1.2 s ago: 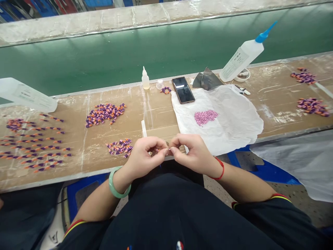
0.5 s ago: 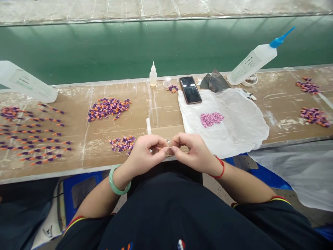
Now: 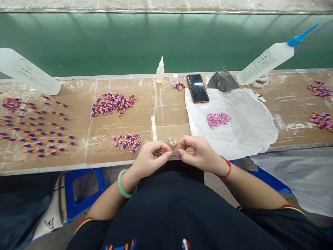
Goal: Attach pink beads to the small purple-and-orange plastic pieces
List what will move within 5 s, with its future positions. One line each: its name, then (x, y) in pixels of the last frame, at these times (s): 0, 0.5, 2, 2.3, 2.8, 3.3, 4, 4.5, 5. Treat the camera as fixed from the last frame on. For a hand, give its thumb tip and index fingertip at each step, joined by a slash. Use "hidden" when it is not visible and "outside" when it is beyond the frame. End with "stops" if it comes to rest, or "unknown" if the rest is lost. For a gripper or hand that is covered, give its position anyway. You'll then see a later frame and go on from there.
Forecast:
small purple-and-orange plastic piece: (171, 153) (158, 155) (168, 156) (168, 157) (168, 156) (154, 146) hidden hidden hidden
small purple-and-orange plastic piece: hidden hidden hidden hidden hidden hidden hidden (148, 128) (168, 143)
tiny pink bead: hidden (173, 139) (172, 157) (171, 157) hidden hidden hidden hidden hidden
left hand: (170, 154)/(169, 158) (162, 159)/(158, 157) (171, 162)/(166, 160) (171, 162)/(166, 160) (170, 161)/(167, 160) (155, 149)/(154, 150) (119, 114)/(121, 116) (148, 129)/(143, 129) (170, 146)/(166, 145)
right hand: (179, 151)/(181, 154) (179, 142)/(181, 144) (175, 159)/(177, 162) (175, 159)/(178, 163) (175, 158)/(178, 162) (201, 136)/(200, 139) (220, 131)/(219, 133) (220, 131)/(218, 132) (214, 129)/(213, 130)

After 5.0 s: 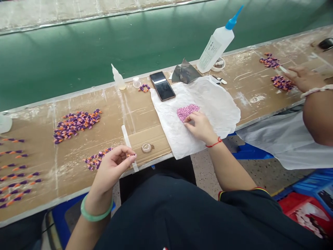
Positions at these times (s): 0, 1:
left hand: (137, 158)/(133, 157) (142, 160)/(140, 160)

